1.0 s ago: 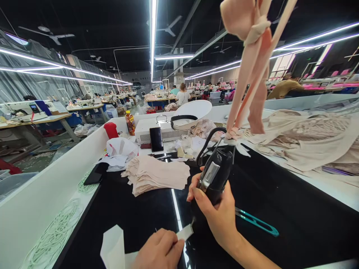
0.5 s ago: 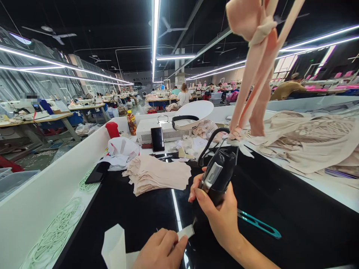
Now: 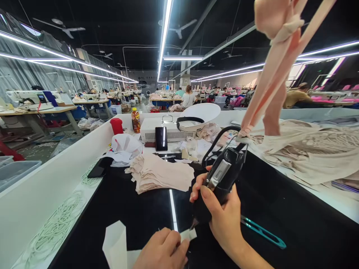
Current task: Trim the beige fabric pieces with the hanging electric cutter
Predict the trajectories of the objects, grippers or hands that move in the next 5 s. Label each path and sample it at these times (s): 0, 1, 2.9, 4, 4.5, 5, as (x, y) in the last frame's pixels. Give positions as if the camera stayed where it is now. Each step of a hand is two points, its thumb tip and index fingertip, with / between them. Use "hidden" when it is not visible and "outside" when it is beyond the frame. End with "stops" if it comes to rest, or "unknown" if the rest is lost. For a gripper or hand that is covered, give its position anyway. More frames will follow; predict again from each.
black electric cutter: (219, 181) (219, 183) (238, 202) (246, 214) (247, 217) (245, 215)
single beige fabric piece: (136, 255) (137, 255) (149, 242) stops
left hand: (183, 246)/(187, 240) (183, 247)/(187, 240) (183, 268)/(176, 238) (181, 264)/(179, 239) unknown
right hand: (198, 183)/(206, 176) (197, 184)/(206, 175) (212, 203)/(221, 191) (213, 216)/(226, 201) (214, 218)/(226, 203) (214, 216)/(224, 206)

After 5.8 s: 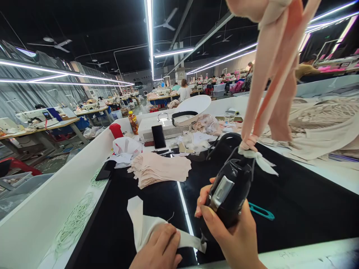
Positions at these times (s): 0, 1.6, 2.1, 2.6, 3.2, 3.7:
black electric cutter: (228, 195) (212, 189) (203, 184) (210, 192) (209, 195) (208, 196)
right hand: (199, 200)/(213, 186) (191, 191)/(200, 180) (183, 189)/(192, 177) (186, 197)/(197, 185) (186, 199)/(197, 187) (185, 200)/(196, 186)

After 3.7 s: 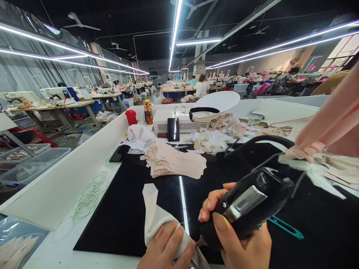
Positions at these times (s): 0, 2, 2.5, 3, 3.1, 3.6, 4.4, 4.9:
black electric cutter: (247, 206) (215, 185) (214, 184) (233, 189) (236, 189) (256, 200) (253, 207) (246, 201)
single beige fabric piece: (163, 223) hidden hidden (160, 214) (168, 218) stops
right hand: (216, 205)/(225, 190) (189, 188)/(199, 180) (191, 188)/(198, 182) (212, 187)/(217, 178) (215, 187)/(220, 177) (229, 199)/(234, 184) (224, 210)/(230, 192) (218, 203)/(228, 188)

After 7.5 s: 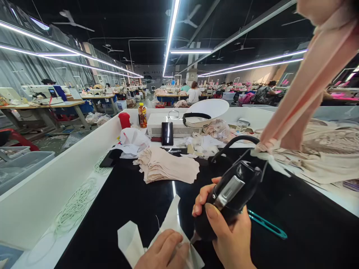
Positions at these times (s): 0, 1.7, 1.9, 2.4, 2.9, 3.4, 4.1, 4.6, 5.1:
black electric cutter: (228, 197) (218, 188) (223, 191) (225, 194) (225, 193) (227, 191) (218, 187) (214, 182) (209, 180)
single beige fabric piece: hidden (170, 243) (172, 246) (177, 251) (181, 251) (182, 251) (182, 251) (182, 249) (182, 246)
right hand: (207, 197)/(213, 184) (196, 189)/(207, 178) (199, 194)/(210, 182) (200, 196)/(211, 184) (201, 194)/(211, 183) (203, 192)/(213, 182) (197, 187)/(208, 177) (193, 183)/(205, 173) (189, 180)/(202, 173)

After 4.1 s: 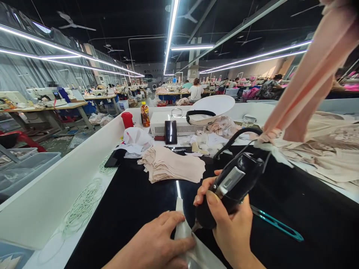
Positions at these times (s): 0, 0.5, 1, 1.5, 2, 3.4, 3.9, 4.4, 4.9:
black electric cutter: (229, 188) (224, 182) (218, 180) (222, 184) (223, 184) (224, 172) (277, 155) stops
single beige fabric piece: (190, 252) (191, 250) (190, 247) (185, 245) (186, 246) (182, 241) (175, 219) (193, 222) (167, 194)
left hand: outside/(195, 242) outside/(195, 243) (185, 255)/(191, 234) (181, 223)/(188, 225) (179, 240)/(187, 229) (177, 223)/(188, 219) (174, 207)/(175, 213) (203, 224)/(206, 227) (147, 183)/(147, 185)
right hand: (205, 187)/(217, 177) (202, 183)/(214, 173) (197, 180)/(210, 172) (200, 185)/(213, 175) (200, 186)/(213, 175) (198, 172)/(210, 165) (256, 190)/(266, 184) (192, 218)/(186, 231) (176, 198)/(187, 197)

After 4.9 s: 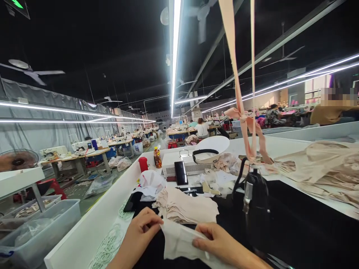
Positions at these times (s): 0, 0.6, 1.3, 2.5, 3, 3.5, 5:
single beige fabric piece: (183, 242) (181, 200) (186, 205) (185, 203) (185, 203) (185, 203) hidden
left hand: (162, 224)/(163, 227) (169, 183)/(167, 184) (182, 201)/(183, 192) (122, 220)/(121, 217) unknown
right hand: (191, 245)/(203, 246) (197, 198)/(196, 197) (188, 211)/(186, 200) (189, 213)/(188, 202) (190, 214)/(188, 203) (187, 213)/(186, 202) (201, 197)/(196, 196)

